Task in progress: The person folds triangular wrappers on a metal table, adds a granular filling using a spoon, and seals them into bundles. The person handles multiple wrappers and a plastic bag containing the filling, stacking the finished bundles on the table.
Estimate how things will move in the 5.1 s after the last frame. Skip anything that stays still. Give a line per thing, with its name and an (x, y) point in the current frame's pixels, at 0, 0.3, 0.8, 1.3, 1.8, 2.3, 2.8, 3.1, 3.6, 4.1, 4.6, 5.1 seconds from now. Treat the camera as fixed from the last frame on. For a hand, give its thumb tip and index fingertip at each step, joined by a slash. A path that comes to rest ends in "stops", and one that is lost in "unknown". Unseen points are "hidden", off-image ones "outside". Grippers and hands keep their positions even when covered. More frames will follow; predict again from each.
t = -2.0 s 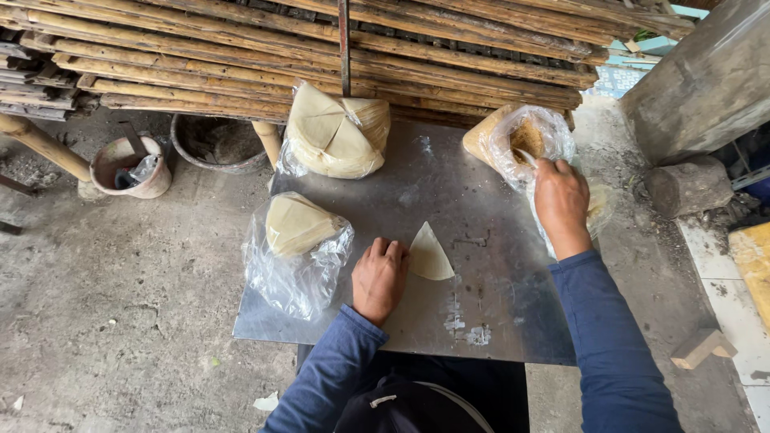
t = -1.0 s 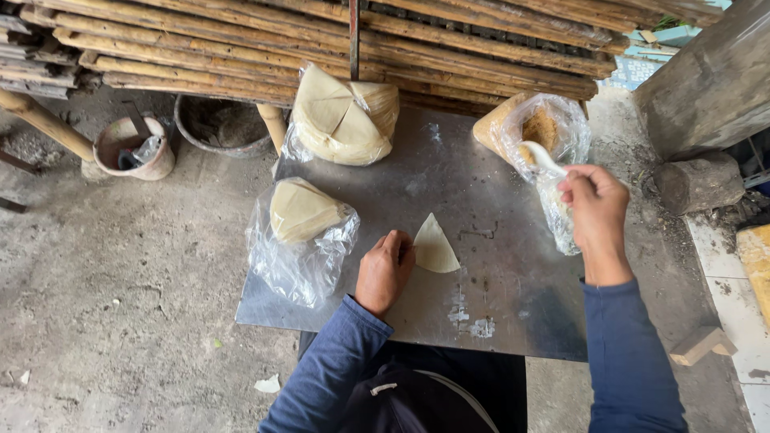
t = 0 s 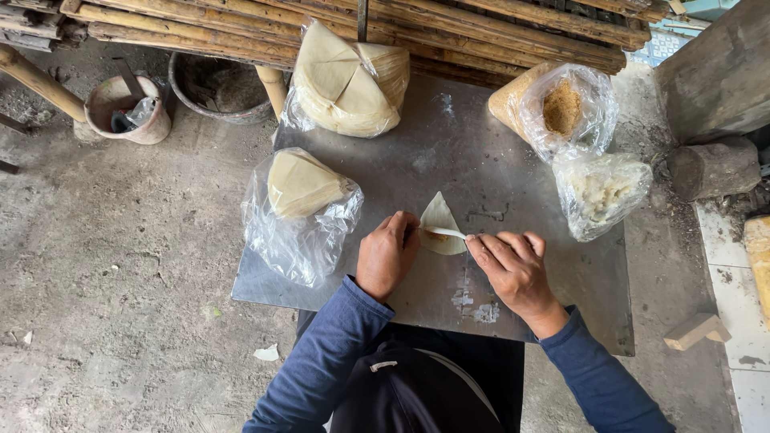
white plastic spoon: (444, 232) (450, 232) (451, 226) (573, 124) stops
left hand: (415, 230)/(413, 223) (415, 229)/(413, 222) (413, 226)/(413, 218) (420, 230)/(418, 219) (425, 239)/(426, 223) (425, 242)/(427, 233) (427, 240)/(429, 230) (429, 239)/(431, 229) (424, 246)/(435, 234) (428, 246)/(426, 237) (433, 233)/(432, 225) (434, 227)/(433, 218)
right hand: (476, 251)/(470, 236) (479, 250)/(473, 236) (478, 244)/(477, 231) (602, 138)/(599, 120) (469, 258)/(466, 245) (464, 251)/(462, 242) (460, 246)/(449, 233) (446, 244)/(443, 229) (442, 260)/(439, 245) (439, 262)/(440, 240) (450, 236)/(448, 227) (441, 246)/(442, 239)

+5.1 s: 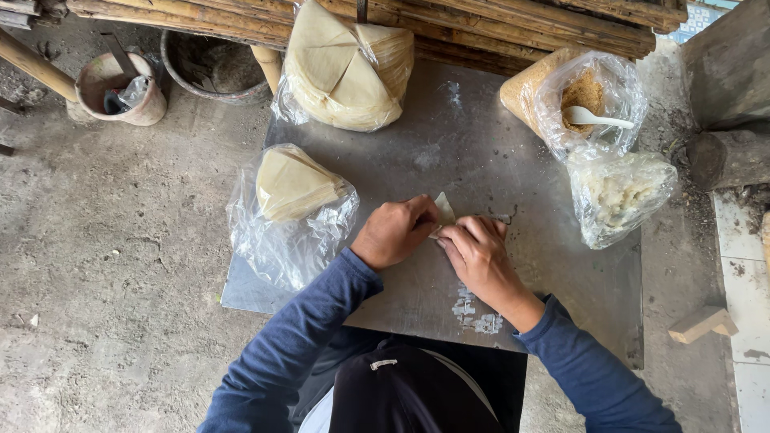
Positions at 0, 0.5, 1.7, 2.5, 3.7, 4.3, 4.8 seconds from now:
triangular wrapper: (443, 216) (443, 215) (441, 213) (439, 203) (434, 180) (460, 241) (435, 312)
left hand: (434, 225)/(433, 215) (432, 231)/(429, 225) (436, 220)/(429, 211) (423, 211)/(430, 194) (407, 197)/(415, 173) (417, 220)/(431, 200) (309, 305)/(301, 301)
right hand: (441, 245)/(442, 238) (440, 244)/(445, 238) (444, 228)/(445, 220) (443, 232)/(444, 207) (448, 200)/(450, 161) (479, 254)/(478, 242) (447, 314)/(443, 316)

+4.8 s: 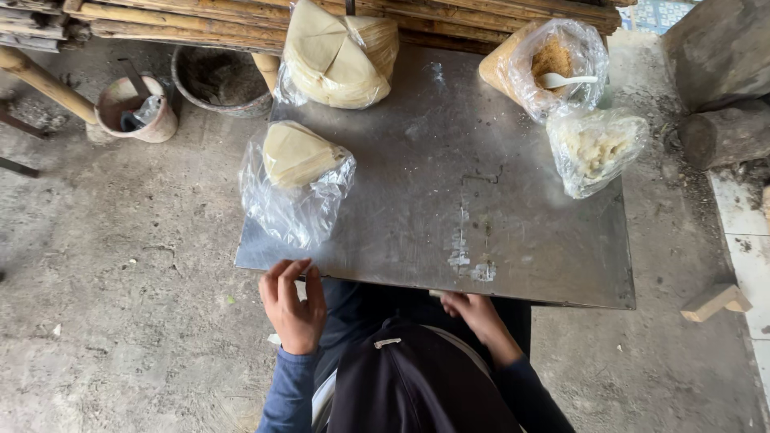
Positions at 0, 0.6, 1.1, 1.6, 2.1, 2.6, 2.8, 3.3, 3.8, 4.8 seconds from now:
smaller clear plastic bag of wrappers: (297, 178) (308, 176) (308, 159) (298, 187) (301, 191) (302, 190) (303, 193) (301, 199) (310, 195) (304, 191)
left hand: (311, 267)/(304, 260) (311, 240)/(285, 220) (298, 198)/(266, 184) (222, 245)/(207, 249) (263, 274)/(253, 274) (273, 270)/(235, 260) (269, 279)/(227, 266) (262, 310)/(265, 310) (296, 263)/(296, 235) (294, 186)/(277, 159)
right hand: (448, 294)/(444, 297) (433, 349)/(424, 335) (387, 251)/(375, 209) (351, 195)/(353, 187) (360, 185)/(361, 172) (330, 276)/(312, 234) (327, 261)/(315, 251) (334, 312)/(321, 257) (331, 283)/(326, 274) (324, 291)/(308, 285)

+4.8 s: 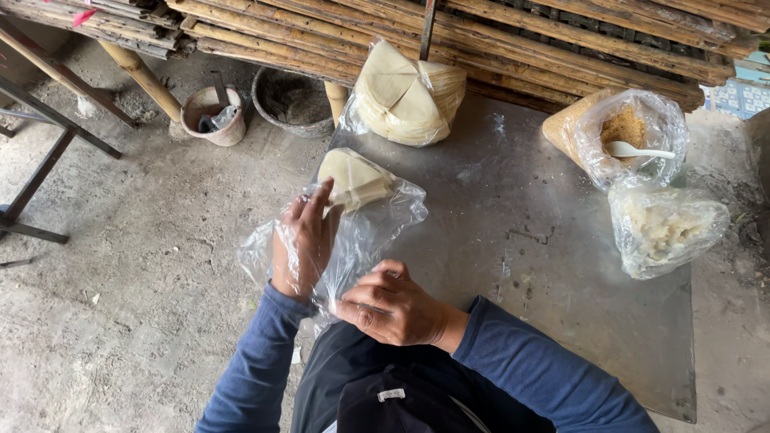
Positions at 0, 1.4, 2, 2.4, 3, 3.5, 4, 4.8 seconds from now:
left hand: (338, 210)/(327, 183) (329, 193)/(329, 178) (336, 195)/(331, 178) (326, 196)/(339, 182) (338, 190)/(335, 175) (336, 178)/(338, 163) (342, 192)/(340, 164) (353, 180)/(344, 166)

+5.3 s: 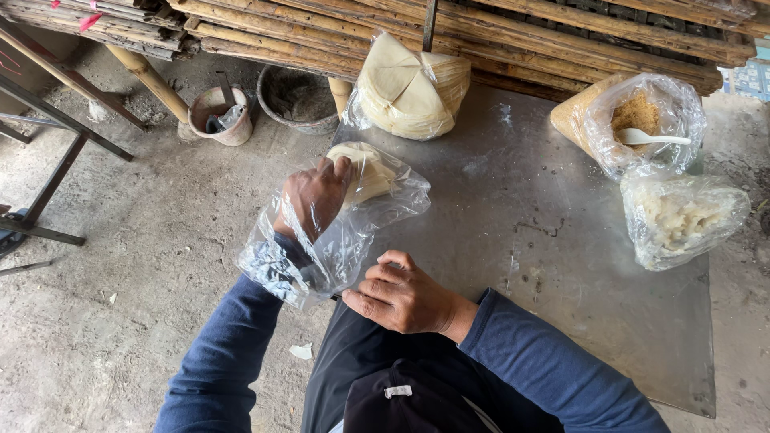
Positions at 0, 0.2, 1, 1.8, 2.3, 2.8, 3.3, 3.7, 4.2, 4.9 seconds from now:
smaller clear plastic bag of wrappers: (345, 210) (346, 211) (332, 232) (319, 217) stops
small stack of triangular wrappers: hidden hidden (269, 351) (465, 172) (481, 189) (526, 175) (489, 177) (481, 182) (474, 198) (446, 179)
triangular wrapper: hidden hidden hidden hidden hidden hidden hidden hidden (492, 195) (536, 88)
left hand: (349, 173)/(340, 165) (345, 170)/(334, 171) (245, 348)/(248, 346) (446, 151)/(450, 167) (471, 168)/(479, 182) (478, 198)/(487, 176) (475, 192)/(485, 175) (473, 195)/(482, 180) (478, 197)/(477, 186) (434, 170)/(431, 165)
right hand: (357, 304)/(344, 296) (357, 304)/(344, 296) (362, 296)/(356, 270) (437, 303)/(436, 291) (500, 188)/(496, 175) (526, 182)/(539, 166) (493, 205)/(499, 173) (493, 203)/(500, 188) (499, 200)/(499, 198) (553, 88)/(552, 86)

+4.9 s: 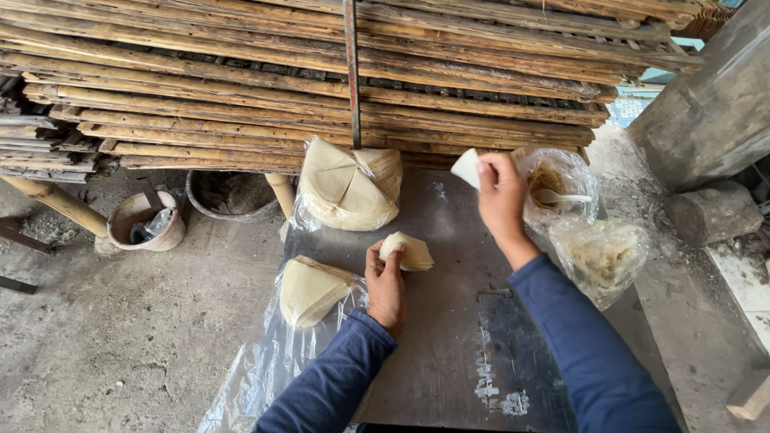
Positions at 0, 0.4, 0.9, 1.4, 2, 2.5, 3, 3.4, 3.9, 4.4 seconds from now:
triangular wrapper: (468, 167) (427, 199) (430, 206) (427, 204) (427, 204) (427, 204) (427, 204) hidden hidden hidden
triangular wrapper: hidden hidden hidden hidden (434, 232) (463, 172) (450, 152) (427, 207) (426, 206) (422, 212)
left hand: (396, 248)/(391, 241) (401, 249)/(399, 243) (407, 248)/(405, 241) (409, 248)/(409, 231) (406, 244)/(405, 236) stops
right hand: (481, 164)/(480, 164) (430, 215)/(429, 211) (435, 221)/(429, 211) (428, 251)/(426, 231) (440, 233)/(437, 230) (468, 161)/(469, 158) (455, 158)/(456, 158) (432, 218)/(430, 213) (428, 226)/(424, 220) (432, 221)/(429, 209)

